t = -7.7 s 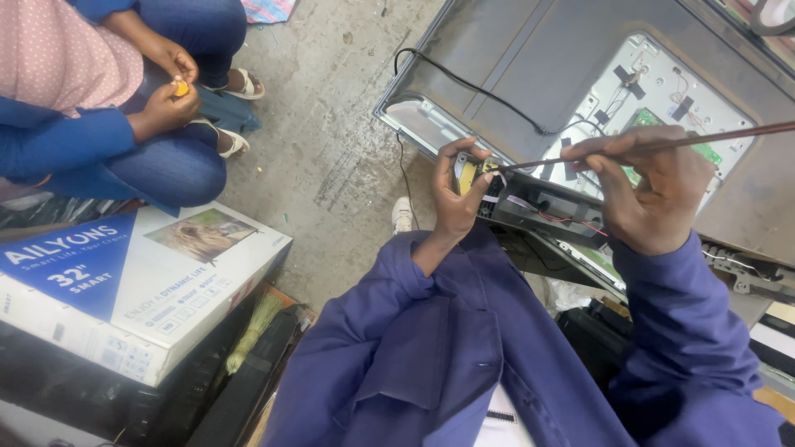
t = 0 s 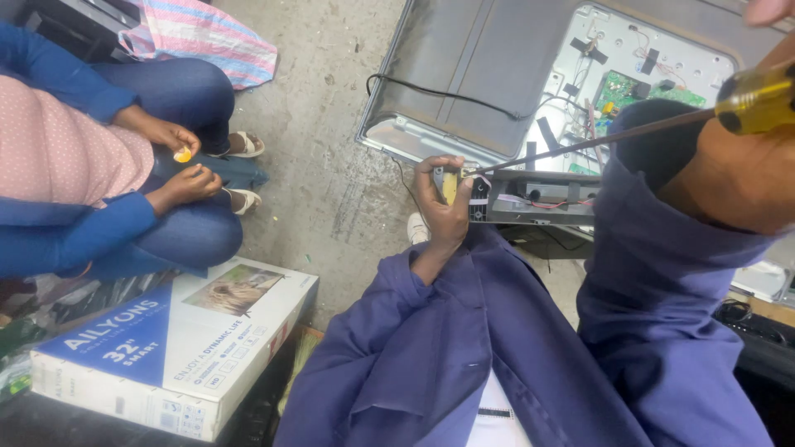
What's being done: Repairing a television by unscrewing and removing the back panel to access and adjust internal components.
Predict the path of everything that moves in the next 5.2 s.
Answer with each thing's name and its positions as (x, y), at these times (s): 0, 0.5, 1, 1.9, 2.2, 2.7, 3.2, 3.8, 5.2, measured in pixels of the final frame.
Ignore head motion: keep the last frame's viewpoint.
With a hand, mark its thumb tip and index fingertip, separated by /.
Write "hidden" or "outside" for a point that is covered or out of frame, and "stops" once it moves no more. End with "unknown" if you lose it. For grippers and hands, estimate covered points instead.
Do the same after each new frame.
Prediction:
long screwdriver with yellow and black handle: hidden hidden outside (697, 70) (717, 74) stops
long black plastic TV cover strip: (581, 201) (650, 203) (662, 188) (694, 203) (698, 204) (676, 196) (635, 232) (571, 235) (554, 218)
left hand: (472, 174)/(446, 161) (487, 174)/(459, 155) (478, 161)/(455, 149) (485, 156)/(489, 157) (488, 156)/(490, 159) (496, 172)/(501, 160) (440, 184)/(438, 151) (398, 175)/(382, 157) (376, 158)/(357, 139)

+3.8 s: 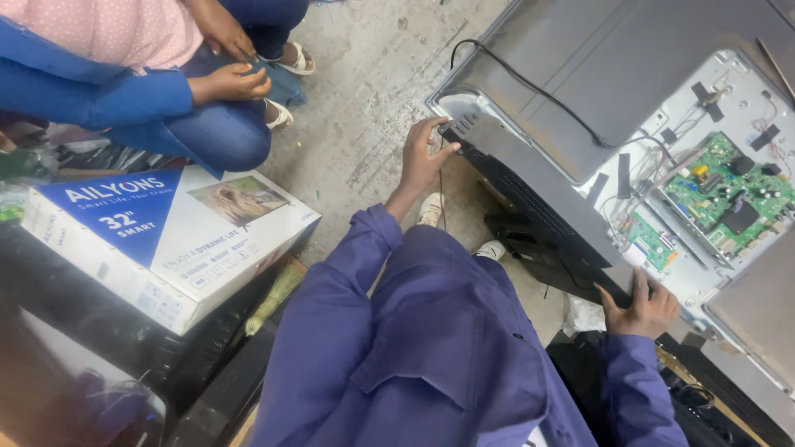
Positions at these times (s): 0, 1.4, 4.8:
long black plastic TV cover strip: (609, 271) (598, 248) hidden
left hand: (459, 144)/(449, 119) (440, 117)/(430, 89) unknown
right hand: (599, 285)/(637, 268) (575, 251)/(613, 240) unknown

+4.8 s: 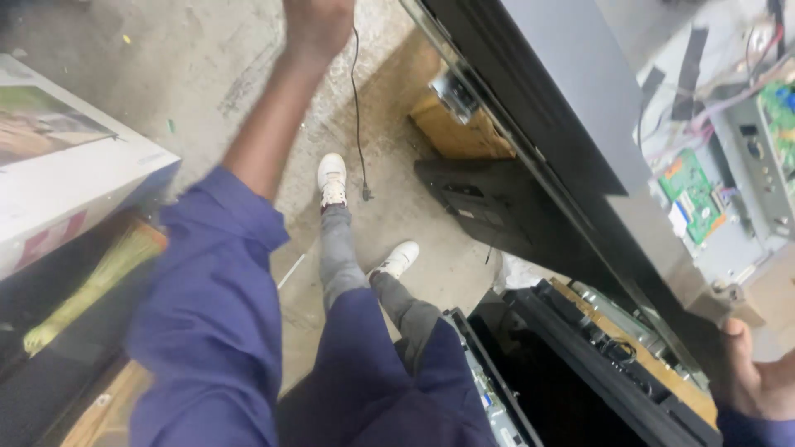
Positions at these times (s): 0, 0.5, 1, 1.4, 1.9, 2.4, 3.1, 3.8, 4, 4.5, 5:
long black plastic TV cover strip: hidden (590, 106) (573, 99) (563, 110) (572, 122) (634, 109) (608, 81) (603, 73) (597, 70) (559, 195) (573, 215)

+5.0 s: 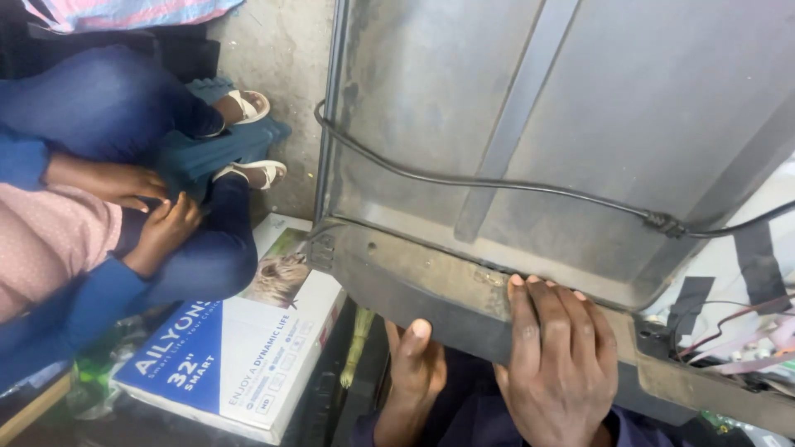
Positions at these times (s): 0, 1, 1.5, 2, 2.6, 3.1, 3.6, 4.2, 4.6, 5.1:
long black plastic TV cover strip: (634, 372) (775, 393) (775, 393) (775, 393) outside outside outside outside outside outside
left hand: (424, 323)/(396, 274) (425, 361)/(345, 347) (631, 391)/(657, 366) outside/(735, 438) outside outside outside outside outside outside
right hand: (513, 309)/(516, 279) outside outside outside outside unknown

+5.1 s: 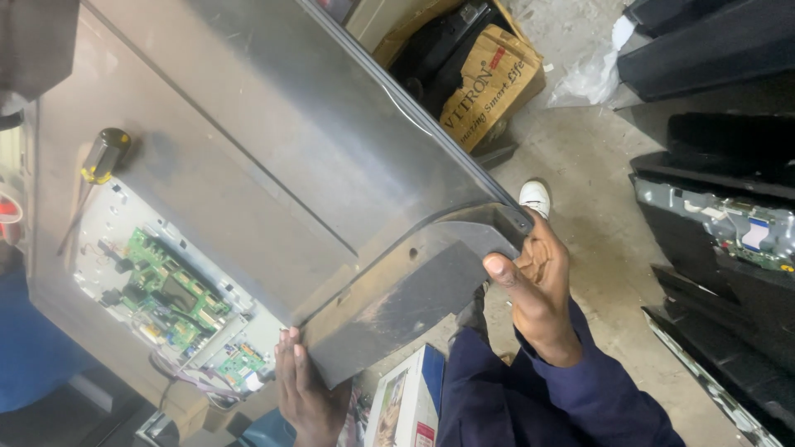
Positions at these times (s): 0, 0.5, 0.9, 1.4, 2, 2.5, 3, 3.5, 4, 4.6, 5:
long black plastic TV cover strip: (267, 404) (248, 405) (250, 402) (269, 398) (324, 370) (269, 395) (299, 371) stops
pale purple ribbon cable: (184, 370) (184, 370) (184, 370) (184, 370) (184, 370) (184, 370) (184, 370) (184, 370) (184, 370) (138, 364) (177, 355)
left hand: (347, 364)/(299, 351) (302, 368)/(300, 324) (293, 347)/(302, 322) (304, 355)/(305, 314) (358, 338)/(311, 317) (357, 369)/(310, 310) outside/(301, 444) outside outside/(194, 446) (137, 420)/(138, 407) (157, 393)/(155, 385)
right hand: (489, 257)/(493, 205) (376, 315)/(349, 298) (374, 288)/(363, 288) (481, 280)/(518, 223) (486, 273)/(508, 201) (505, 253)/(527, 197) (398, 428)/(433, 389) (222, 440)/(214, 427) (239, 388)/(228, 380) (154, 352)/(112, 347) (173, 361)/(195, 343)

